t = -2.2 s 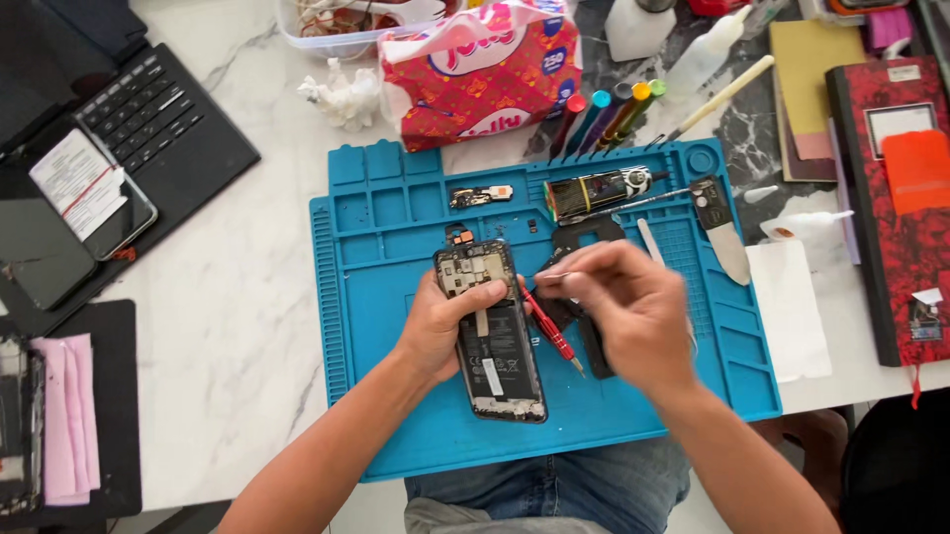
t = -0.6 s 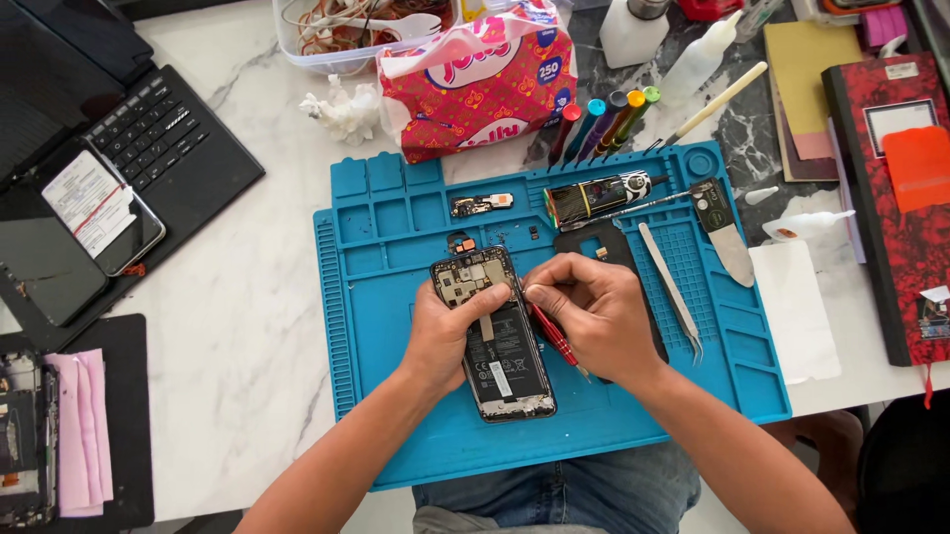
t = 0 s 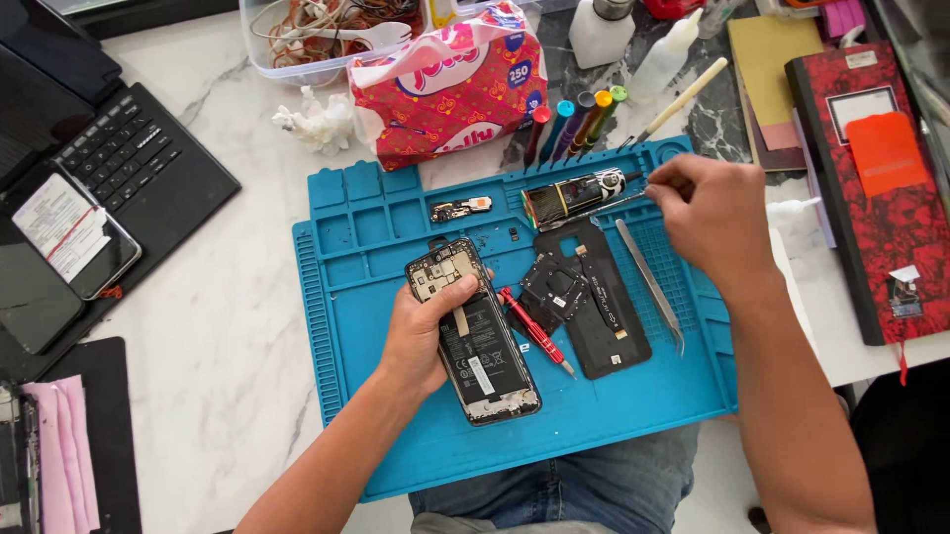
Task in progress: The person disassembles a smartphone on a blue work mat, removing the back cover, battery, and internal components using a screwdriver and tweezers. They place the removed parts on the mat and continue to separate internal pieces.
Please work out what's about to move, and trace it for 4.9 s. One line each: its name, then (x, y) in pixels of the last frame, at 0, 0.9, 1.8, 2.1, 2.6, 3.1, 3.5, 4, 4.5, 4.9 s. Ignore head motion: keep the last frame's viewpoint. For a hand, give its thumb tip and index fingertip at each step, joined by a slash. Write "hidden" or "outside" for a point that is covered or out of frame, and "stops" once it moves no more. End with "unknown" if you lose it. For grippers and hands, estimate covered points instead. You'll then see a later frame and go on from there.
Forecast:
opened smartphone: (473, 331) (460, 331) (435, 312) (426, 289) (424, 271) (450, 290) (445, 288) (440, 288) (445, 287) (425, 279)
black phone battery: (482, 353) (469, 353) hidden hidden hidden (388, 295) stops
SIM card tray: hidden hidden (503, 315) (500, 306) (477, 272) (495, 290) (506, 300) (511, 295) (523, 290) (543, 256)
left hand: (474, 280)/(475, 266) (486, 294)/(473, 269) (494, 351)/(499, 350) (488, 339)/(496, 343) (455, 304)/(470, 298) (496, 329)/(508, 328) (500, 324)/(502, 332) (495, 329)/(500, 334) (497, 327)/(501, 335) (469, 321)/(482, 312)
right hand: (645, 185)/(645, 184) (499, 284)/(503, 248) (516, 309)/(500, 298) (509, 310)/(498, 294) (509, 264)/(490, 266) (505, 297)/(497, 289) (514, 301)/(505, 295) (504, 317)/(498, 301) (526, 299)/(518, 291) (537, 236)/(534, 228)

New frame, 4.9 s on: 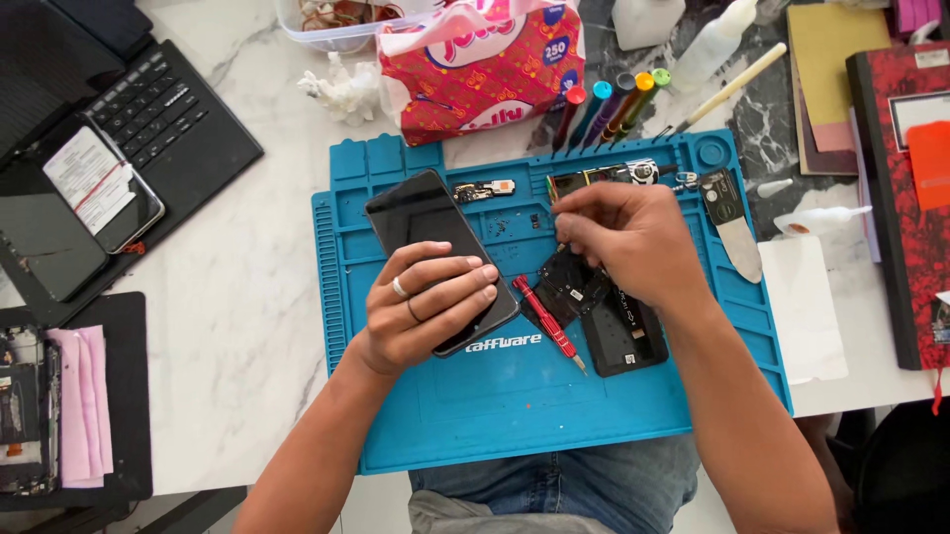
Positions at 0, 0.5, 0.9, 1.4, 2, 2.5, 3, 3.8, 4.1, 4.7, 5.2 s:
opened smartphone: (441, 261) (338, 234) (322, 227) (307, 211) (292, 206) (280, 207) (278, 208) (253, 208) (255, 208) (403, 239) (526, 279)
black phone battery: (402, 274) (402, 274) (402, 274) (402, 274) (402, 274) (402, 274) (402, 274) (392, 265) (376, 240) (392, 240) (402, 240)
small black and copper camera module: (439, 264) (439, 264) (439, 264) (439, 264) (438, 251) (432, 191) stops
SIM card tray: (564, 246) (497, 191) (513, 189) (513, 189) (513, 189) (513, 189) (513, 189) (513, 189) (513, 189) (513, 189) hidden
left hand: (483, 307)/(497, 299) (349, 225)/(320, 230) (320, 215)/(291, 216) (227, 190)/(251, 164) (164, 207)/(223, 159) (158, 218)/(217, 162) (157, 218)/(212, 164) (126, 225)/(188, 165) (136, 222)/(186, 167) (330, 220)/(364, 160) (522, 269)/(520, 221)
right hand: (560, 224)/(557, 216) (504, 185)/(507, 183) (420, 267)/(423, 238) (431, 259)/(426, 227) (435, 264)/(430, 241) (419, 191)/(420, 191) (415, 224)/(412, 201) (384, 273)/(384, 263) (357, 268)/(379, 275) (500, 239)/(502, 247) (547, 258)/(546, 210)

